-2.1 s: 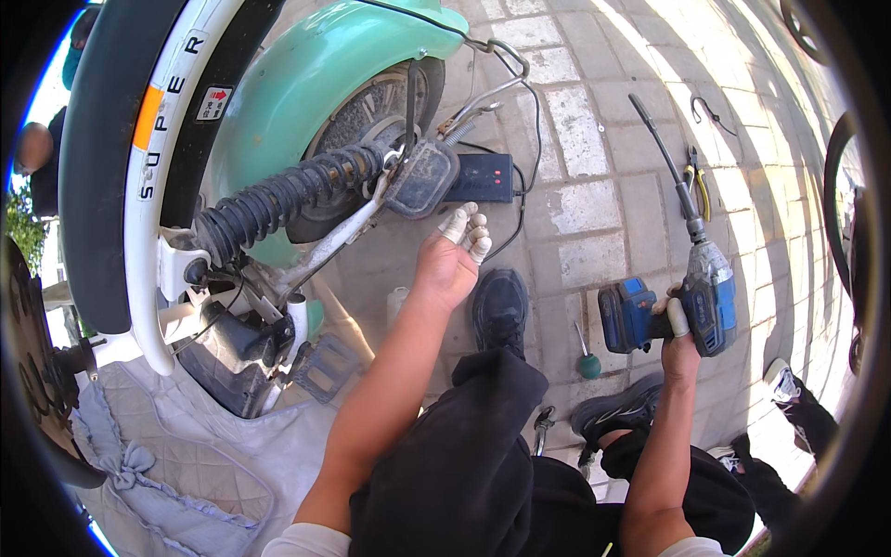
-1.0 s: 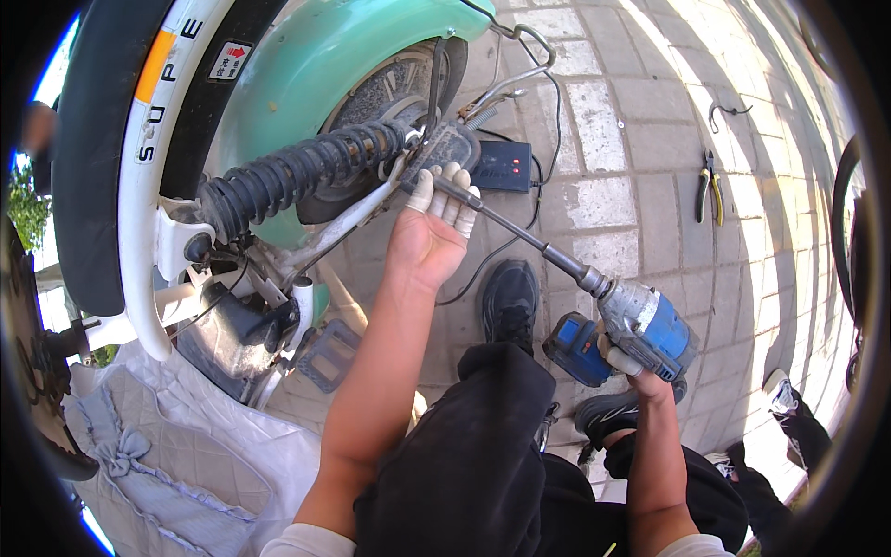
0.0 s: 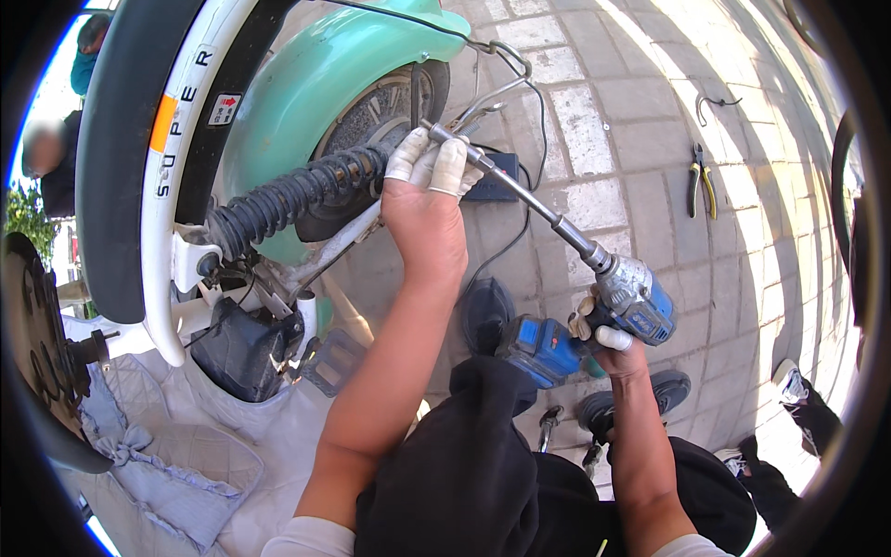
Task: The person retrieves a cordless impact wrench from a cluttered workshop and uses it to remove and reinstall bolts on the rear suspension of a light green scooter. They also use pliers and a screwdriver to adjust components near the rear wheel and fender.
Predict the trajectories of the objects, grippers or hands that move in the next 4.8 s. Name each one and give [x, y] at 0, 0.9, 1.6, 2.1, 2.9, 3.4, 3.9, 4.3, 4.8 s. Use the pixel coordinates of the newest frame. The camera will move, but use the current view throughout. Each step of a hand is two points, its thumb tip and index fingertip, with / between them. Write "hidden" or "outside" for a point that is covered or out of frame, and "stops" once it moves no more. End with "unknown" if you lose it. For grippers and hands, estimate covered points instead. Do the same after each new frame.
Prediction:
blue cordless impact wrench: [631, 298] [576, 305] [577, 294] [554, 303] [568, 285] [561, 290] [573, 287] [557, 289] [591, 298]
left hand: [451, 147]/[429, 130] [434, 182]/[416, 173] [426, 208]/[418, 198] [422, 196]/[434, 195] [412, 198]/[415, 197] [426, 188]/[420, 169] [400, 207]/[405, 206] [411, 190]/[418, 183] [413, 190]/[426, 191]
right hand: [600, 337]/[592, 291] [550, 335]/[543, 303] [551, 327]/[544, 293] [536, 332]/[527, 303] [559, 314]/[543, 291] [553, 317]/[536, 298] [551, 317]/[541, 293] [549, 310]/[534, 298] [556, 319]/[562, 290]

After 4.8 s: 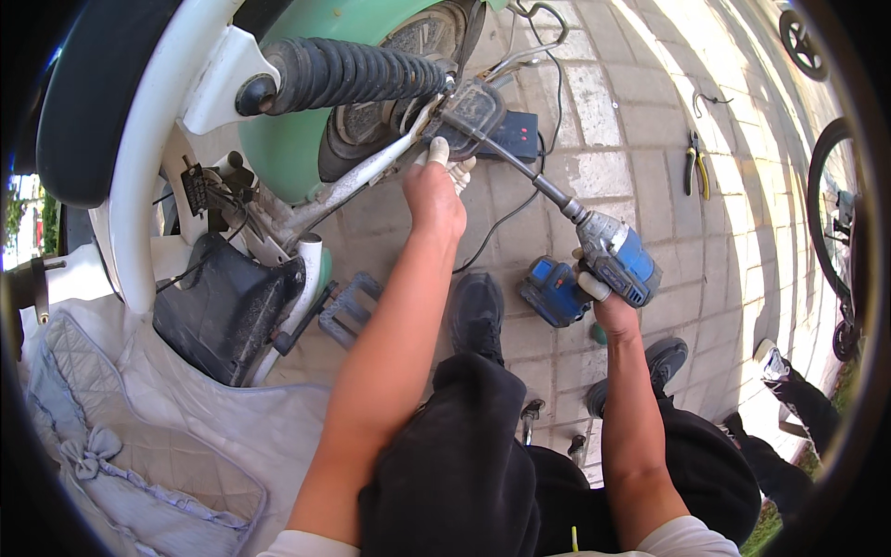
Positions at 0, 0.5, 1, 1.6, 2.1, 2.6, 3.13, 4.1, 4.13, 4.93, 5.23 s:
blue cordless impact wrench: [614, 258] [628, 250] [632, 245] [614, 244] [592, 253] [592, 249] [583, 253] [579, 254] [579, 254] [570, 269] [584, 247]
left hand: [438, 136]/[450, 140] [442, 138]/[453, 141] [441, 138]/[451, 143] [444, 137]/[454, 140] [438, 140]/[444, 143] [451, 133]/[437, 120] [485, 22]/[453, 13] [446, 18]/[429, 31] [447, 19]/[430, 32] [440, 22]/[418, 27] [439, 26]/[421, 28]
right hand: [581, 279]/[584, 251] [595, 277]/[596, 248] [600, 276]/[597, 249] [603, 269]/[585, 256] [573, 279]/[559, 258] [576, 274]/[559, 257] [565, 277]/[550, 259] [558, 281]/[549, 262] [559, 280]/[549, 264] [543, 290]/[543, 276] [564, 272]/[553, 260]

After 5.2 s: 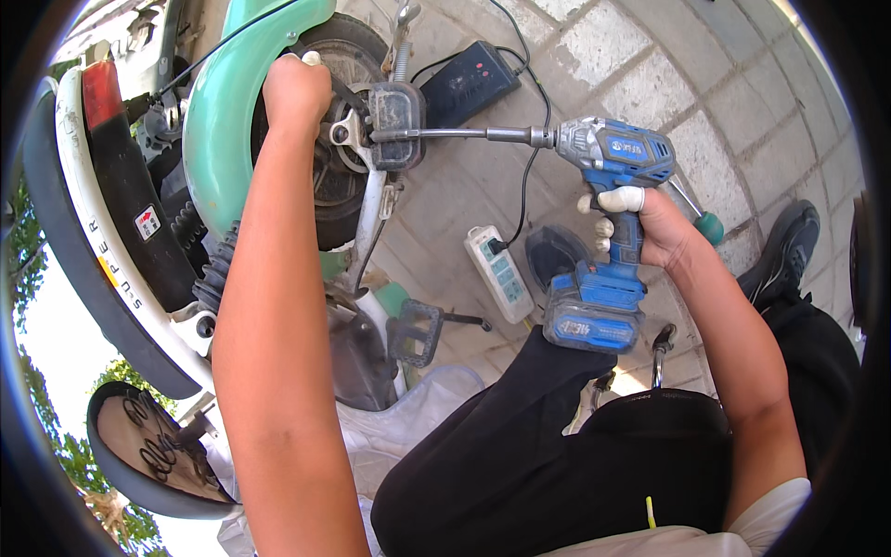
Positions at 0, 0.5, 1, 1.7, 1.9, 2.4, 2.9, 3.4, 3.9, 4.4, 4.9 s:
blue cordless impact wrench: [615, 155] [615, 168] [619, 158] [614, 161] [616, 161] [620, 152] [636, 146] [661, 181] [650, 172] [648, 130] [673, 132]
left hand: [317, 67]/[313, 78] [316, 66]/[308, 74] [394, 173]/[389, 161] [394, 157]/[378, 143] [393, 158]/[379, 143] [391, 165]/[389, 156] [391, 155]/[413, 139] [393, 152]/[416, 138] [399, 144]/[422, 134] stops
right hand: [603, 200]/[589, 189] [599, 210]/[583, 206] [601, 209]/[591, 184] [610, 198]/[591, 190] [609, 200]/[593, 189] [607, 196]/[594, 177] [620, 196]/[606, 172] [652, 199]/[642, 173] [654, 142]/[621, 115] [649, 97]/[610, 74] [663, 153]/[635, 118]

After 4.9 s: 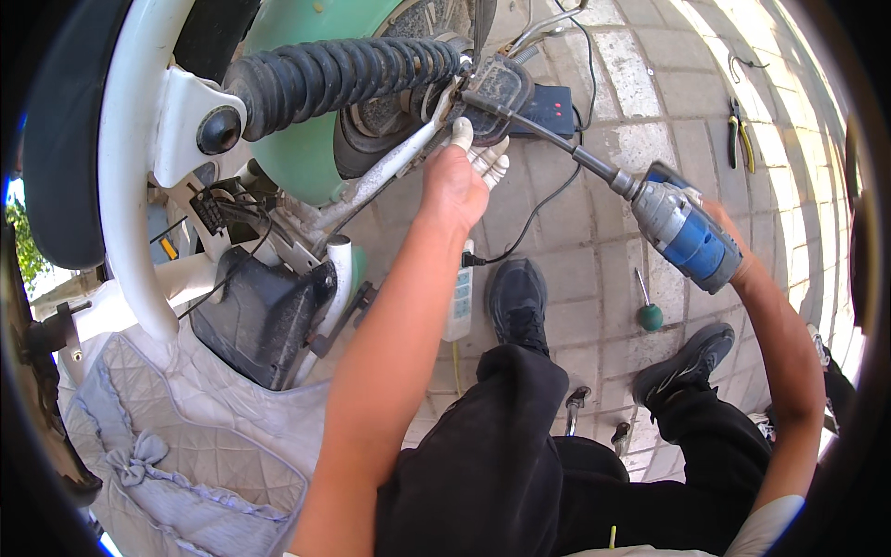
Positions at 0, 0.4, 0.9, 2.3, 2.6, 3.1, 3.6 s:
blue cordless impact wrench: [684, 234] [670, 231] [647, 266] [636, 249] [636, 261] [651, 260] [633, 245]
right hand: [668, 244]/[662, 212] [634, 281]/[625, 243] [635, 251]/[625, 235] [610, 288]/[595, 259] [595, 290]/[594, 261] [608, 282]/[614, 264] [612, 278]/[594, 256]

